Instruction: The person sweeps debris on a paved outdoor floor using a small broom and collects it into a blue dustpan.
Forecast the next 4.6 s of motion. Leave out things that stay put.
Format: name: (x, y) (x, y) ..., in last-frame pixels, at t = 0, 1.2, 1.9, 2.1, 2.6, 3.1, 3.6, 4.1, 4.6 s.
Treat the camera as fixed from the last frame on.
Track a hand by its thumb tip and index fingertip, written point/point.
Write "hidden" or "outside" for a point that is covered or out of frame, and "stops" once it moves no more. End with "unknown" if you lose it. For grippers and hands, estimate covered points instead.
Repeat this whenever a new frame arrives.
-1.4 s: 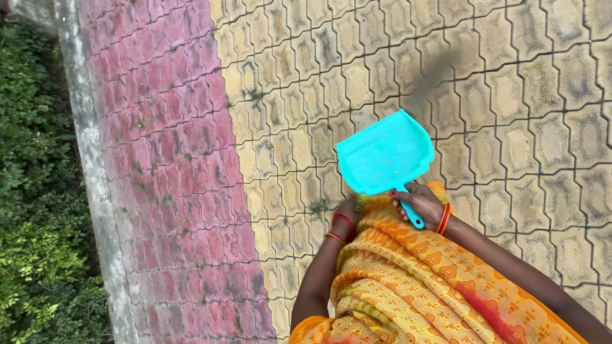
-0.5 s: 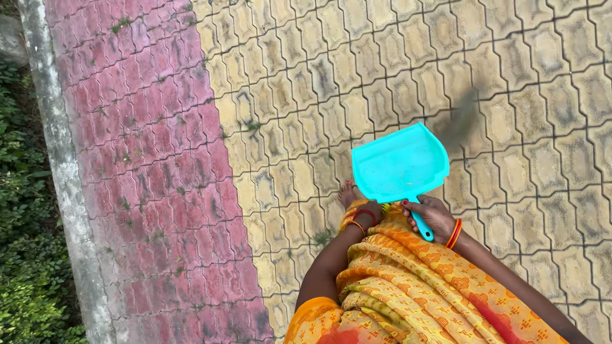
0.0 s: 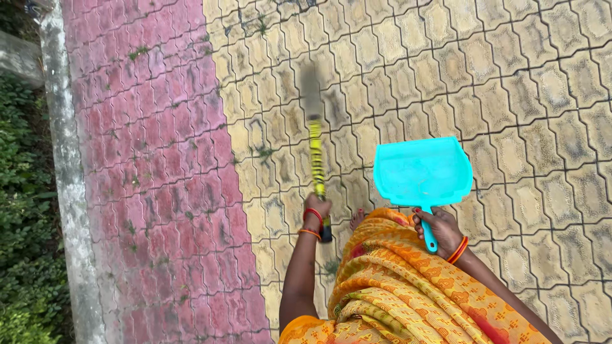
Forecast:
small broom with yellow handle: (316, 141) (311, 146) (447, 149) (444, 176) (283, 153) (384, 210) (341, 145) (328, 154) (444, 149)
blue plastic dustpan: (423, 176) (393, 180) (400, 176) (397, 173) (403, 174) (424, 175) (410, 176) (403, 172) (393, 168)
left hand: (330, 200)/(325, 200) (320, 211)/(315, 208) (392, 230)/(387, 225) (387, 233)/(381, 222) (309, 196)/(304, 197) (382, 224)/(373, 211) (334, 215)/(327, 207) (344, 200)/(337, 200) (378, 225)/(368, 213)
right hand: (419, 210)/(419, 213) (395, 214)/(395, 219) (402, 210)/(402, 214) (400, 208)/(400, 211) (404, 208)/(403, 210) (421, 209)/(419, 213) (409, 210)/(408, 212) (403, 207)/(403, 209) (396, 203)/(397, 207)

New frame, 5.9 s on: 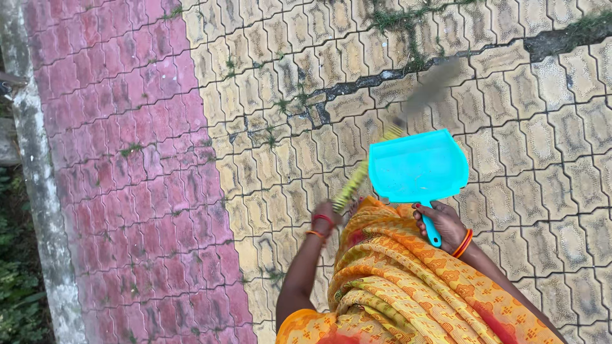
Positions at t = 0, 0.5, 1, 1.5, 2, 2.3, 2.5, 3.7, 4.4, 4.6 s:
small broom with yellow handle: (390, 134) (285, 131) (458, 128) (311, 128) (441, 110) (446, 113) (317, 119) (322, 143) (425, 111) (428, 136)
blue plastic dustpan: (419, 171) (423, 174) (419, 165) (410, 156) (406, 155) (411, 158) (409, 159) (391, 180) (390, 163) (390, 165)
left hand: (338, 219)/(333, 208) (313, 169)/(309, 171) (374, 205)/(369, 192) (321, 188)/(314, 186) (383, 199)/(377, 197) (362, 210)/(352, 183) (317, 199)/(308, 190) (322, 218)/(313, 210) (391, 185)/(395, 175) (376, 197)/(376, 188)
right hand: (419, 205)/(419, 209) (425, 208)/(425, 210) (420, 201)/(419, 203) (411, 193)/(410, 196) (409, 193)/(407, 193) (410, 195)/(408, 199) (411, 195)/(410, 197) (397, 215)/(396, 217) (394, 197)/(395, 200) (395, 199)/(396, 202)

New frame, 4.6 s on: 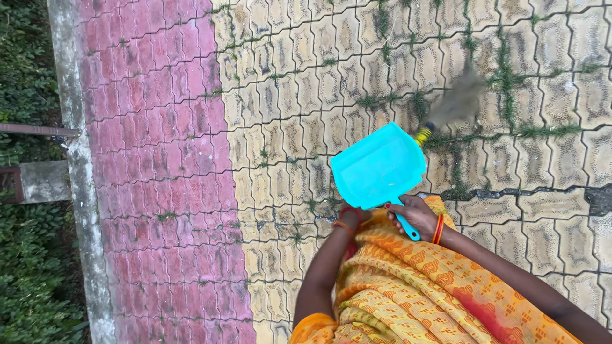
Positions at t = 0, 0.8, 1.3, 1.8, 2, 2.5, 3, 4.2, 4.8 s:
small broom with yellow handle: (422, 137) (376, 131) (365, 126) (311, 148) (388, 120) (342, 134) (328, 164) (333, 164) (369, 141)
blue plastic dustpan: (380, 170) (404, 167) (401, 164) (398, 167) (395, 167) (374, 176) (394, 184) (392, 177) (400, 176)
left hand: (374, 204)/(374, 195) (364, 201)/(358, 196) (332, 211)/(325, 200) (337, 198)/(331, 198) (369, 219)/(363, 212) (325, 223)/(316, 213) (346, 217)/(338, 210) (342, 221)/(337, 220) (338, 225)/(333, 214)
right hand: (387, 205)/(389, 208) (408, 203)/(408, 204) (407, 200)/(409, 202) (404, 203)/(407, 205) (402, 204)/(402, 206) (382, 212)/(381, 212) (401, 222)/(400, 222) (399, 211)/(399, 212) (405, 213)/(405, 214)

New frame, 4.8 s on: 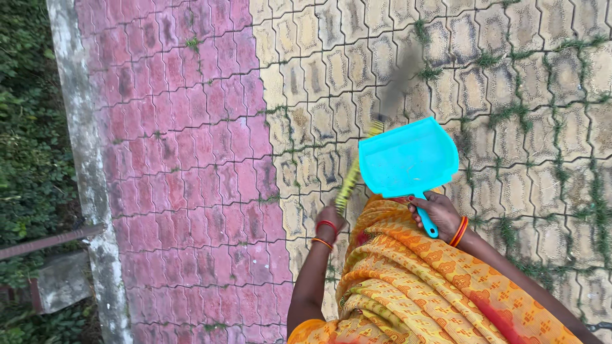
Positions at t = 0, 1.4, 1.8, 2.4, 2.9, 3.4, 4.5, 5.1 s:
small broom with yellow handle: (375, 130) (279, 154) (358, 147) (295, 118) (378, 129) (349, 112) (397, 113) (311, 138)
blue plastic dustpan: (409, 161) (419, 154) (418, 157) (429, 151) (435, 150) (420, 151) (413, 159) (433, 155)
left hand: (340, 216)/(334, 204) (309, 191)/(301, 192) (354, 202)/(343, 192) (313, 171)/(308, 169) (379, 183)/(369, 181) (347, 176)/(342, 172) (362, 202)/(355, 192) (340, 176)/(333, 174)
right hand: (413, 199)/(413, 201) (411, 190)/(411, 191) (413, 194)/(412, 194) (423, 190)/(421, 190) (429, 186)/(426, 189) (417, 189)/(418, 193) (409, 194)/(408, 196) (427, 191)/(424, 193)

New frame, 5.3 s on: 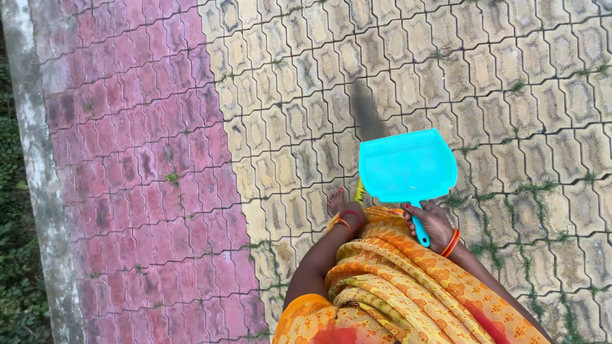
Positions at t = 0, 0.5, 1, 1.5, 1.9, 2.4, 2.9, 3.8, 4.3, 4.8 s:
small broom with yellow handle: (372, 134) (353, 132) (325, 166) (384, 124) (274, 160) (393, 121) (311, 139) (428, 132) (303, 157) (446, 164)
blue plastic dustpan: (408, 171) (415, 173) (421, 188) (387, 171) (406, 165) (393, 166) (392, 165) (388, 167) (392, 175) (392, 175)
left hand: (368, 217)/(360, 213) (329, 204)/(323, 193) (341, 215)/(335, 213) (345, 228)/(338, 220) (302, 196)/(297, 198) (362, 228)/(353, 221) (314, 197)/(305, 191) (343, 222)/(333, 200) (323, 200)/(312, 203) (372, 228)/(360, 224)
right hand: (407, 205)/(408, 210) (412, 208)/(412, 210) (416, 219)/(415, 222) (391, 210)/(391, 213) (403, 200)/(405, 202) (392, 202)/(394, 205) (392, 201)/(394, 204) (390, 205)/(391, 206) (394, 210)/(394, 212) (394, 210)/(395, 212)

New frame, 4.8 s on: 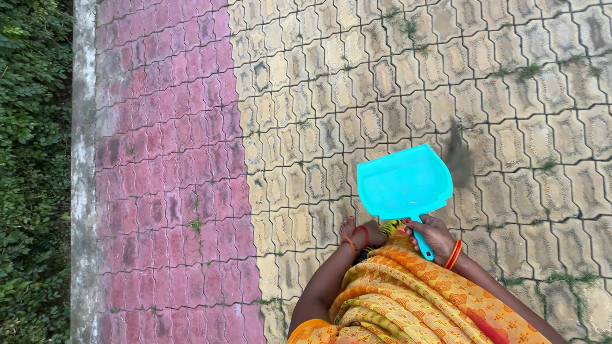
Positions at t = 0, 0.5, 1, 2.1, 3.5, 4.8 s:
small broom with yellow handle: (457, 177) (295, 167) (374, 152) (341, 174) (362, 139) (404, 124)
blue plastic dustpan: (404, 186) (407, 183) (410, 186) (390, 181) (401, 171) (405, 168)
left hand: (388, 243)/(375, 240) (316, 206)/(311, 207) (380, 233)/(370, 227) (357, 227)/(348, 227) (369, 223)/(359, 219) (373, 227)/(368, 219)
right hand: (408, 221)/(409, 223) (409, 217)/(409, 220) (412, 220)/(412, 221) (394, 215)/(393, 217) (404, 204)/(403, 206) (407, 202)/(407, 204)

